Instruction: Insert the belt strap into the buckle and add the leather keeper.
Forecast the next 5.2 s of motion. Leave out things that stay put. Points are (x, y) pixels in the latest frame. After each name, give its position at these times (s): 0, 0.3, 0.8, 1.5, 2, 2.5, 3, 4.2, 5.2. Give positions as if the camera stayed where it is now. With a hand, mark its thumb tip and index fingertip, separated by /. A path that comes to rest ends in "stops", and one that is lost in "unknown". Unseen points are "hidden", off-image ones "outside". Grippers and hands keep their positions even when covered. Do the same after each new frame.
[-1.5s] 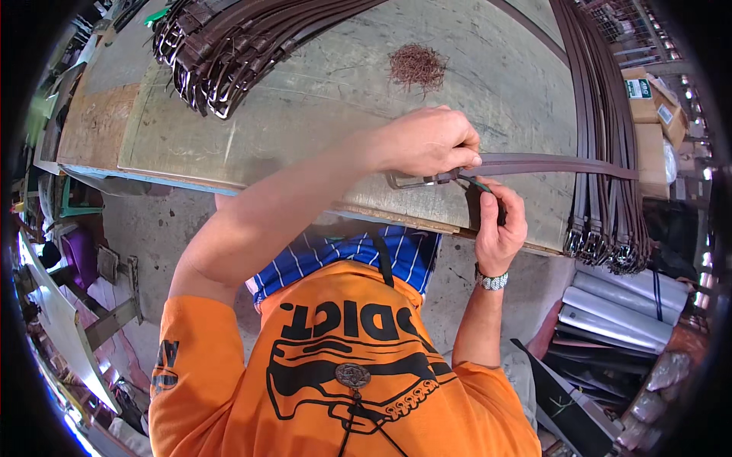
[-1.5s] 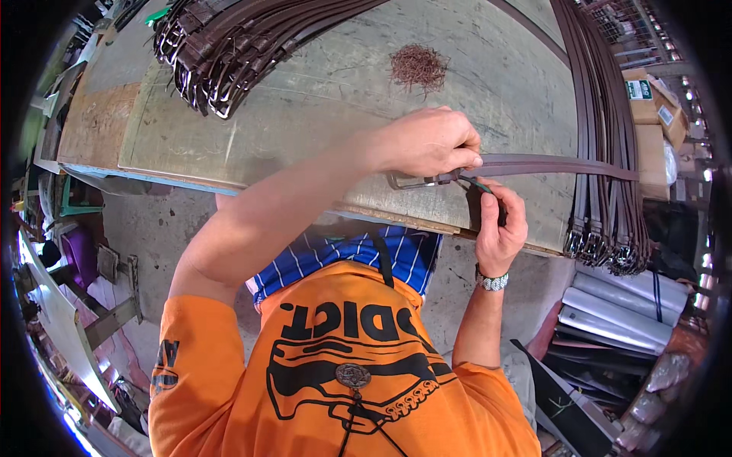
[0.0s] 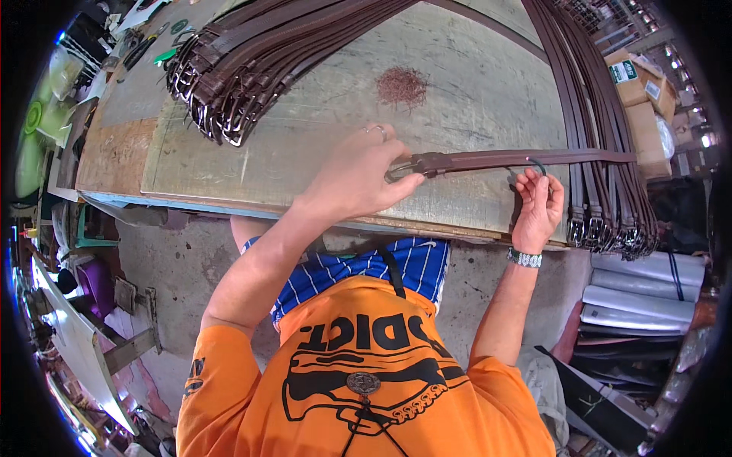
brown leather belt with silver buckle: (532, 158) (538, 168) (583, 195) (487, 179) (525, 104) (627, 153) (659, 127) hidden hidden
small dark green thread snips: (535, 165) (536, 160) (541, 165) (543, 177) (544, 186) (549, 227) (562, 230) (610, 365) (582, 363)
left hand: (413, 180)/(401, 159) (411, 173)/(403, 147) (420, 185)/(427, 152) (444, 156)/(453, 166) (424, 169)/(434, 173) (461, 196)/(478, 214) (485, 151)/(497, 172) unknown
right hand: (544, 178)/(543, 173) (544, 176)/(542, 170) (548, 180)/(545, 174) (559, 169)/(560, 147) (547, 199)/(539, 190) (554, 234)/(551, 225) (566, 237)/(565, 228) (606, 366)/(610, 363) (579, 362)/(583, 355)

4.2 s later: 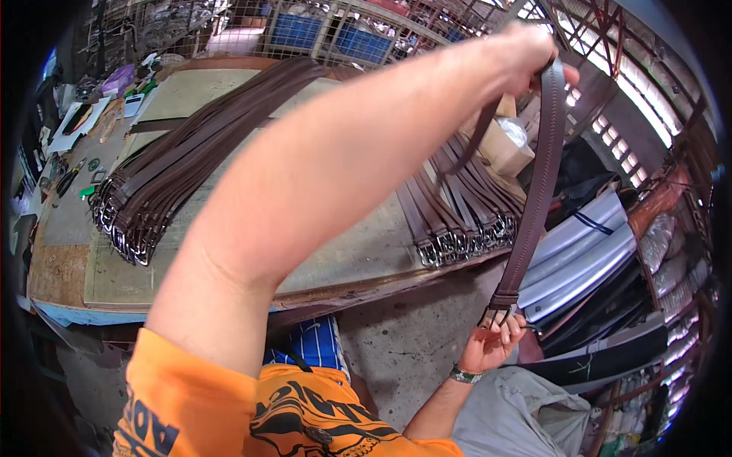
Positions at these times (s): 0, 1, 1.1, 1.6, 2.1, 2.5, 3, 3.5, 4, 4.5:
brown leather belt with silver buckle: (552, 114) (503, 101) (480, 89) (407, 154) (407, 149) (416, 167) (405, 181) (420, 172) stops
small dark green thread snips: (527, 327) (514, 346) (507, 335) (480, 327) (464, 300) (452, 248) (460, 266) (420, 345) (394, 387) (362, 370)
left hand: (550, 47)/(553, 56) (487, 6)/(489, 13) (463, 5)/(466, 10) (369, 138)/(364, 139) (379, 159)/(379, 161) (391, 181)/(386, 178) (400, 197)/(386, 188) (413, 228)/(412, 220) (417, 242)/(416, 227) (421, 272)/(430, 236)
right hand: (525, 331)/(524, 326) (512, 348)/(510, 341) (506, 338)/(503, 330) (484, 329)/(477, 325) (467, 301)/(463, 296) (456, 258)/(457, 252) (465, 276)/(467, 271) (377, 409)/(370, 412) (398, 387)/(396, 388) (374, 381)/(371, 381)

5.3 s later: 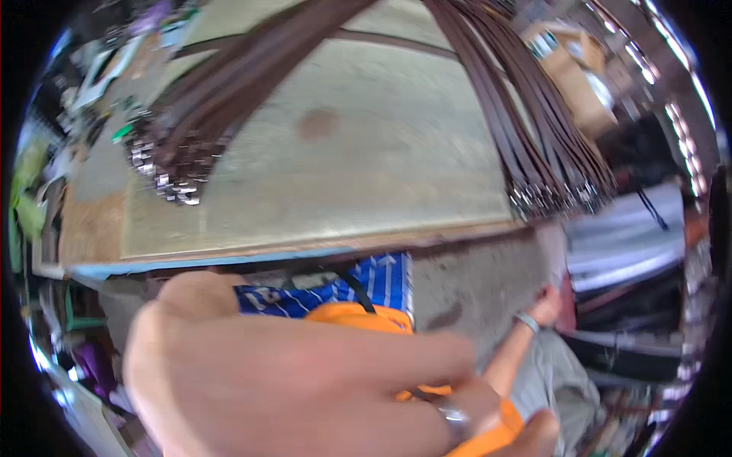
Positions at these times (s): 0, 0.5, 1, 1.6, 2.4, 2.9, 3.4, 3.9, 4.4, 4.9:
brown leather belt with silver buckle: hidden hidden hidden outside (298, 40) (446, 34) (396, 43) (540, 85) (500, 133) (461, 135)
small dark green thread snips: (457, 255) (496, 183) (487, 186) (499, 171) hidden hidden hidden (623, 11) (614, 105) (584, 126)
left hand: (412, 448)/(461, 388) (228, 156)/(251, 94) (199, 104)/(180, 101) outside/(196, 12) (265, 129)/(244, 107) (322, 195)/(296, 158) (228, 313)/(199, 282) (305, 271)/(294, 232) (358, 220)/(349, 191) (355, 211)/(348, 186)
right hand: (556, 305)/(550, 305) (504, 199)/(503, 193) (494, 198)/(491, 194) (506, 180)/(499, 179) outside outside outside (626, 13)/(625, 16) (617, 109)/(618, 112) (595, 135)/(587, 133)

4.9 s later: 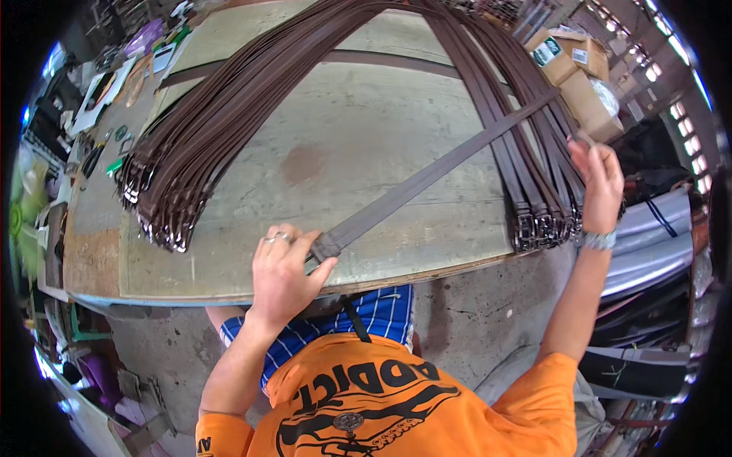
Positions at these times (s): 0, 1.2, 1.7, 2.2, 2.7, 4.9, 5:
brown leather belt with silver buckle: (440, 167) (451, 177) (457, 169) stops
small dark green thread snips: (581, 139) (437, 210) (520, 261) (524, 238) (379, 227) (402, 213) (414, 207)
left hand: (331, 259)/(320, 235) (354, 235)/(345, 227) (350, 230)/(345, 230) (349, 223)/(345, 221) (353, 218)/(351, 216) (338, 202)/(339, 199) (333, 201)/(335, 197)
right hand: (593, 149)/(585, 146) (453, 219)/(451, 213) (526, 270)/(528, 267) (529, 245)/(529, 242) (392, 228)/(390, 222) (412, 218)/(411, 209) (422, 213)/(421, 203)

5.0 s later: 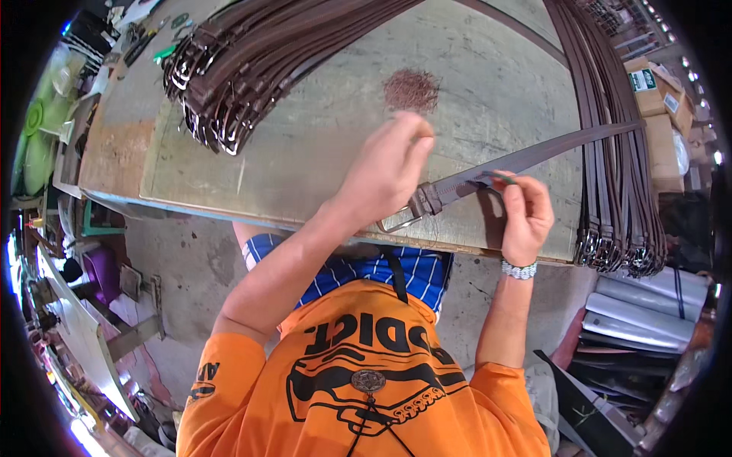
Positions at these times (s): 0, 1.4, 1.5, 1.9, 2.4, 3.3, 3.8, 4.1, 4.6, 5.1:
small dark green thread snips: (502, 178) (544, 158) (547, 162) (554, 162) (589, 165) (581, 171) (492, 185) (478, 185) (464, 202) (462, 207)
left hand: (424, 144)/(426, 140) (499, 121)/(505, 96) (515, 135)/(520, 113) (463, 162)/(457, 104) (480, 174)/(482, 116) (403, 162)/(415, 120) (428, 203)/(435, 189) (432, 216)/(437, 199) (424, 216)/(429, 201) (425, 216)/(430, 204)
right hand: (508, 187)/(511, 177) (551, 176)/(549, 171) (552, 177)/(550, 174) (558, 180)/(554, 176) (595, 180)/(591, 176) (589, 183)/(586, 180) (504, 198)/(504, 190) (490, 199)/(487, 196) (481, 209)/(480, 208) (480, 215)/(479, 215)

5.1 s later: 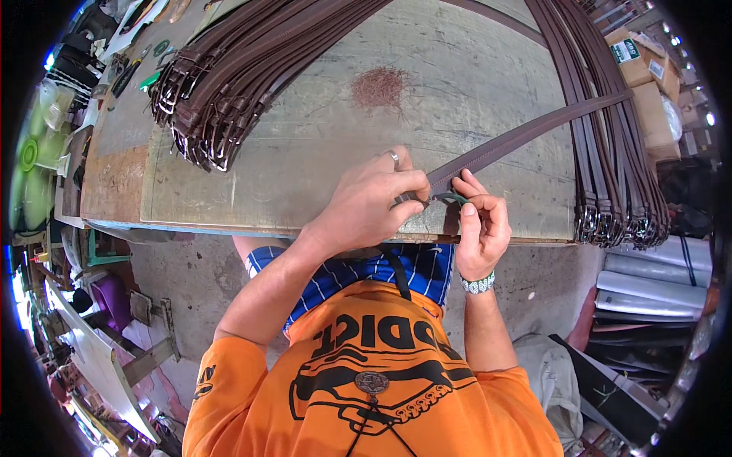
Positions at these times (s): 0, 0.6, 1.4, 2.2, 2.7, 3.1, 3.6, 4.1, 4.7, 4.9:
small dark green thread snips: (451, 197) (448, 198) (446, 197) (457, 190) (503, 136) (499, 137) (500, 134) (504, 136) (529, 140) (498, 146)
left hand: (415, 209)/(418, 197) (416, 210)/(419, 198) (415, 210)/(419, 197) (414, 210)/(417, 197) (408, 174)/(409, 164) (409, 137)/(407, 81) (375, 112)/(371, 92) (421, 203)/(428, 189) (433, 184)/(436, 179) (431, 181)/(431, 177)
right hand: (469, 203)/(469, 202) (466, 203)/(468, 203) (462, 203)/(464, 204) (477, 197)/(474, 195) (518, 146)/(510, 144) (515, 147)/(507, 146) (517, 146)/(509, 144) (519, 148)/(512, 146) (543, 153)/(536, 150) (516, 157)/(508, 154)

